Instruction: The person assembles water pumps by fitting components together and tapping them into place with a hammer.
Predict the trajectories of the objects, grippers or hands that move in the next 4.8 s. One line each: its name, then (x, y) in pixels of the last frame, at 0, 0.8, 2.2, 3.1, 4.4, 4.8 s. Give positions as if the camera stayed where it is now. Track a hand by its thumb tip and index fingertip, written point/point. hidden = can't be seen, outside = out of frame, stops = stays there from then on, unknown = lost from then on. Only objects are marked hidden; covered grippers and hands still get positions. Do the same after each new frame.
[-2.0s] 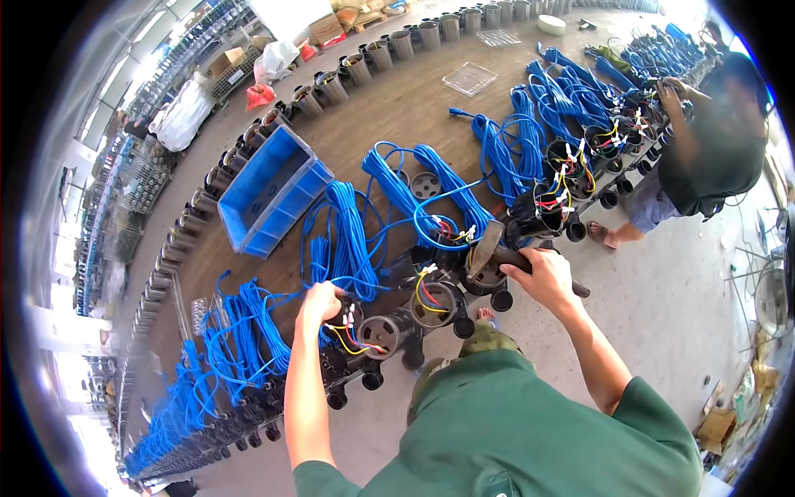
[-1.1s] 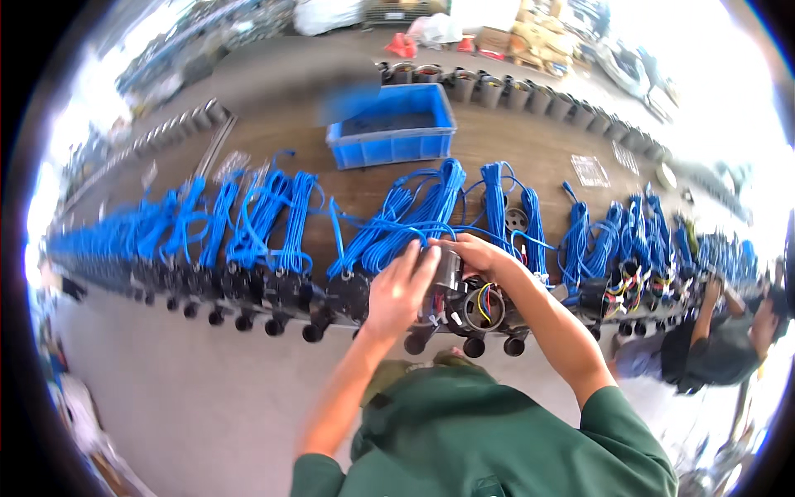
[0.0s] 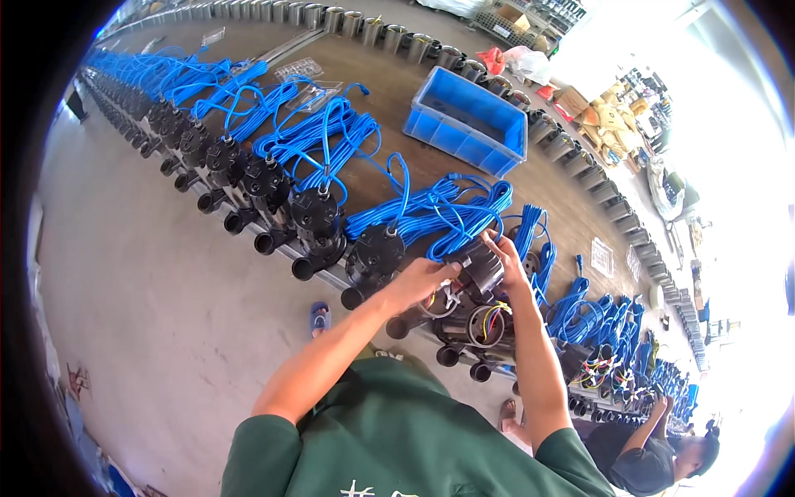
black pump cap with blue cable: (478, 268) (475, 278) (473, 284) (471, 292) (438, 295) (432, 294)
left hand: (455, 272)/(455, 284) (456, 299)/(435, 265) (457, 302)/(456, 281) (446, 312)/(444, 286) (435, 321)/(434, 273) (435, 322)/(430, 276)
right hand: (485, 234)/(478, 243) (485, 247)/(480, 259) (494, 248)/(487, 262) (491, 265)/(488, 273) (457, 265)/(456, 261) (436, 269)/(442, 260)

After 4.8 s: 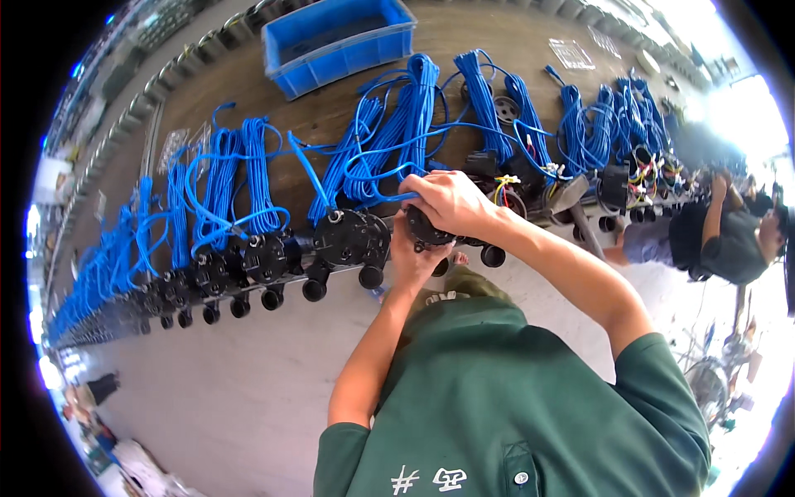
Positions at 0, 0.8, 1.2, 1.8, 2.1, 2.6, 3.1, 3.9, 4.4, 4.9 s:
steel hammer with dark handle: (573, 205) (573, 205) (573, 205) (573, 205) (573, 205) (571, 208) (502, 242) (519, 221) (445, 228) (505, 200)
black pump cap with blue cable: (429, 224) (427, 224) (431, 229) (430, 227) (431, 226) (429, 226) (431, 226) (435, 222) (439, 215) (447, 214)
left hand: (454, 242)/(417, 204) (433, 222)/(421, 205) (433, 230)/(418, 204) (432, 228)/(416, 203) (433, 227)/(420, 203) (432, 226)/(420, 202) (434, 226)/(421, 202) (440, 225)/(423, 202) (465, 243)/(424, 193) (467, 239)/(428, 191)
right hand: (410, 204)/(408, 191) (365, 171)/(378, 198) (472, 163)/(468, 149) (418, 277)/(440, 266) (446, 276)/(458, 271) (577, 232)/(588, 231) (506, 280)/(515, 282) (510, 250)/(518, 241) (465, 259)/(469, 236) (510, 232)/(523, 228)

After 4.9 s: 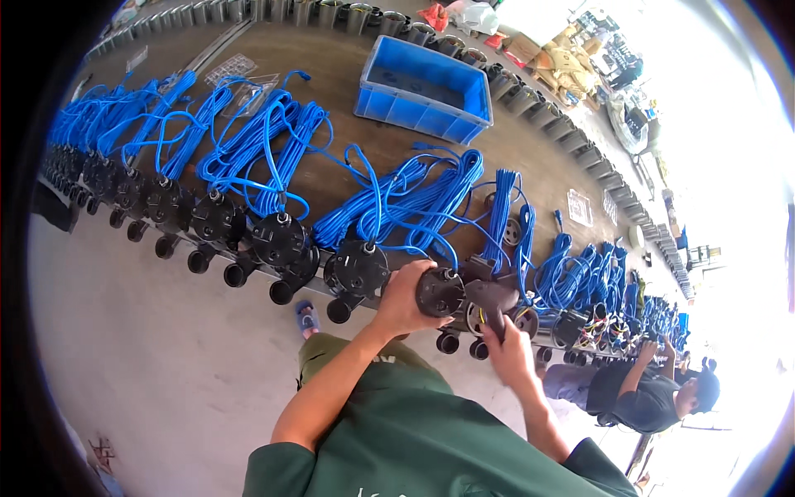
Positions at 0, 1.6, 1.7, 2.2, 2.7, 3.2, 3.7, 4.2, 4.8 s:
steel hammer with dark handle: (492, 302) (489, 302) (486, 303) (487, 341) (459, 378) (434, 387) (438, 366) (443, 381) (537, 392)
black pump cap with blue cable: (440, 292) (426, 292) (428, 291) (402, 304) (402, 304) (402, 305) (390, 306) (399, 304) (388, 292)
left hand: (445, 319)/(436, 266) (427, 317)/(421, 266) (427, 317)/(422, 265) (408, 340)/(394, 324) (402, 329)/(399, 315) (405, 341)/(397, 325) (399, 342)/(390, 329) (403, 338)/(392, 340) (392, 332)/(381, 345)
right hand: (485, 328)/(494, 329) (478, 328)/(486, 334) (477, 328)/(484, 335) (466, 365)/(470, 380) (452, 390)/(461, 382) (437, 383)/(447, 383) (443, 379)/(452, 372) (443, 389)/(450, 384) (524, 400)/(526, 404)

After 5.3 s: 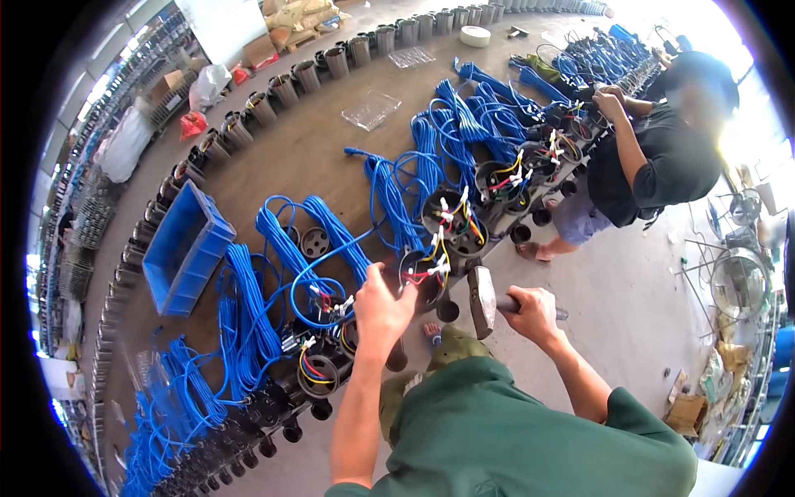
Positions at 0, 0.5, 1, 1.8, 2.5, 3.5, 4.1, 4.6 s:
steel hammer with dark handle: (489, 302) (477, 273) (499, 282) (479, 228) stops
black pump cap with blue cable: (296, 338) hidden hidden (287, 349) (268, 333) (260, 352) (300, 339) (313, 348)
black pump cap with blue cable: (325, 308) (325, 308) (325, 308) (325, 308) (324, 310) (340, 278) hidden hidden
black pump cap with blue cable: (421, 276) (388, 252) (385, 266) stops
black pump cap with blue cable: (443, 211) (443, 211) (426, 201) (423, 229) stops
left hand: (410, 283)/(382, 268) (371, 219)/(356, 216) (406, 194)/(404, 191) (293, 327)/(280, 335) (281, 330)/(258, 323) (277, 353)/(249, 340) (313, 355)/(309, 347) (336, 356)/(323, 350)
right hand: (504, 309)/(512, 304) (494, 286)/(504, 282) (513, 292)/(522, 288) (492, 238)/(504, 221) (337, 335)/(320, 299) (328, 283)/(331, 254) (289, 305)/(296, 314) (300, 311)/(304, 317)

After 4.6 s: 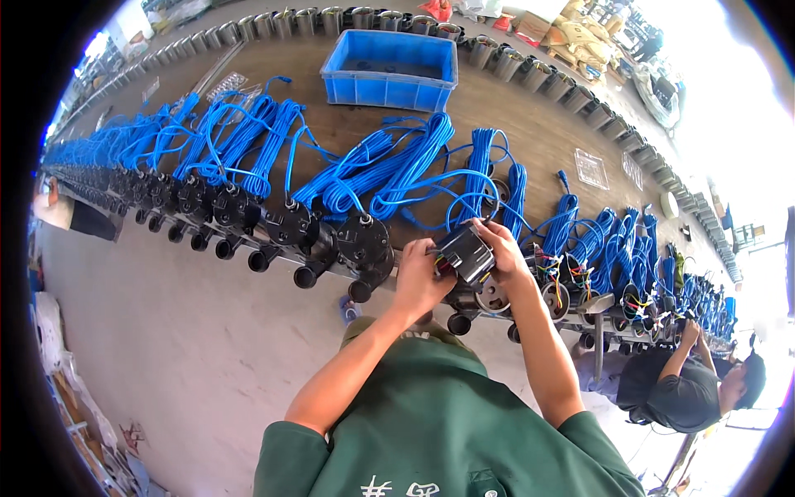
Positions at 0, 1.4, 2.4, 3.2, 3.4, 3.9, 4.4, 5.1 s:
steel hammer with dark handle: (598, 311) (598, 311) (598, 311) (619, 336) (546, 319) (494, 304) (489, 305) (494, 313)
black pump cap with blue cable: (466, 253) (455, 269) (432, 272) stops
left hand: (451, 274)/(444, 259) (441, 296)/(426, 255) (438, 273)/(429, 252) (432, 278)/(423, 250) (432, 277)/(423, 249) (434, 277)/(427, 249) (434, 277)/(428, 250) (440, 292)/(424, 243)
right hand: (477, 220)/(466, 225) (475, 239)/(464, 239) (550, 267)/(550, 253) (596, 337)/(589, 347) (534, 334)/(529, 344) (490, 323)/(484, 335) (486, 326)/(488, 338) (492, 334)/(494, 345)

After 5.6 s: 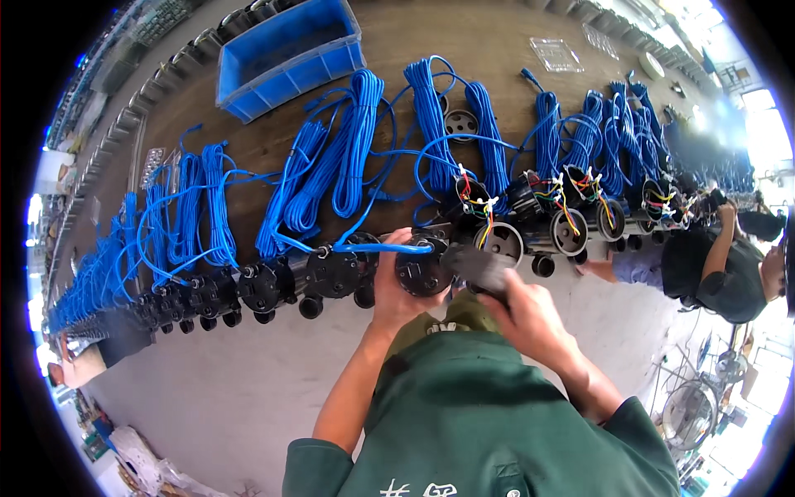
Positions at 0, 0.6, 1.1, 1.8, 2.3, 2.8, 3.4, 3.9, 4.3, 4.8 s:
steel hammer with dark handle: (482, 271) (436, 271) (478, 307) (463, 273) (438, 311) (486, 298) (477, 271) (505, 308) (415, 287) (538, 301)
black pump cap with blue cable: (424, 266) (423, 259) (428, 259) (420, 263) (420, 257) (421, 261) (423, 258) (420, 265) (432, 250) (428, 249)
left hand: (446, 288)/(410, 234) (446, 283)/(408, 233) (447, 284)/(412, 233) (440, 284)/(408, 236) (436, 288)/(405, 240) (440, 284)/(410, 235) (438, 275)/(409, 229) (436, 301)/(426, 288) (440, 287)/(437, 282) (437, 296)/(416, 279)
right hand: (486, 299)/(499, 293) (466, 301)/(482, 296) (469, 322)/(474, 303) (477, 303)/(494, 297) (459, 331)/(478, 319) (465, 319)/(479, 305) (490, 290)/(508, 295) (504, 334)/(515, 338) (439, 316)/(449, 296) (511, 322)/(514, 306)

